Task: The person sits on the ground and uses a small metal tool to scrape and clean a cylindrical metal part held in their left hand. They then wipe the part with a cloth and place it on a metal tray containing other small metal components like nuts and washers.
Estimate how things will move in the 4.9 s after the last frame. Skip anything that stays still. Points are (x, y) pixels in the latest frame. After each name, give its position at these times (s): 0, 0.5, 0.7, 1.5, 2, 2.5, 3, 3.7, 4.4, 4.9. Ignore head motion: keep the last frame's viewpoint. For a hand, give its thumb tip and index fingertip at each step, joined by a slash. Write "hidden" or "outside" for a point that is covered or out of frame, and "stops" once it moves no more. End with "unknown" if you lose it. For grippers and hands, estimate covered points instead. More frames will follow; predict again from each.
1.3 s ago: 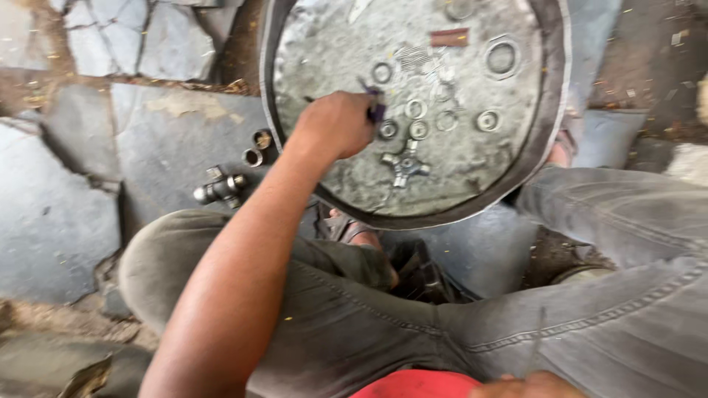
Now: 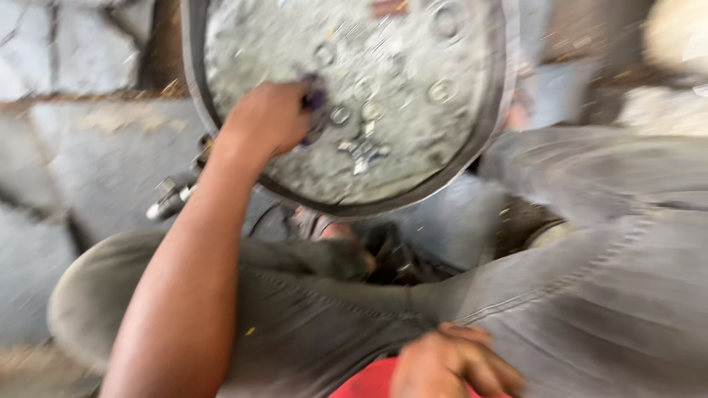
purple and beige striped cloth: (314, 105) (301, 127) (295, 130) (222, 252) (259, 268) (194, 258) (219, 256) (261, 254) stops
thin metal wire tool: hidden (437, 179) (427, 183) (398, 195) (391, 197) (390, 210) (391, 176) (366, 111) (358, 122) (353, 110)
left hand: (310, 107)/(308, 96) (293, 104)/(295, 90) (286, 104)/(288, 91) (168, 202)/(153, 178) (208, 256)/(208, 213) (171, 268)/(180, 257) (221, 292)/(223, 287) (283, 311)/(281, 301) (283, 318)/(275, 313) (293, 328)/(283, 321)
right hand: (464, 327)/(464, 314) (516, 209)/(459, 168) (530, 219)/(484, 184) (449, 171)/(412, 168) (424, 189)/(406, 178) (415, 202)/(403, 197) (421, 168)/(396, 161) (395, 114)/(383, 98) (375, 136)/(370, 118) (375, 127)/(364, 114)

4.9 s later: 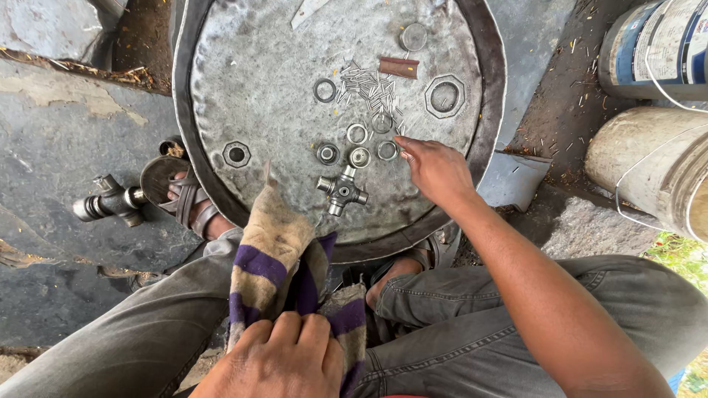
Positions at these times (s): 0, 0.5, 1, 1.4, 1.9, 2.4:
thin metal wire tool: (387, 133) (386, 139) (377, 129) (365, 141) (354, 124) (334, 131)
thin metal ring: (382, 123) (378, 142) (392, 193) stops
shiny metal washer ring: (356, 134) (356, 134) (356, 134) (356, 134) (342, 112) (334, 118)
left hand: (318, 364)/(307, 355) (320, 373)/(315, 356) (319, 374)/(314, 353) (316, 370)/(304, 354) (324, 386)/(312, 367) (344, 373)/(328, 355)
right hand: (407, 156)/(396, 140) (405, 151)/(397, 140) (397, 147)/(390, 135) (382, 153)/(371, 138) (374, 146)/(363, 131) (351, 147)/(342, 134)

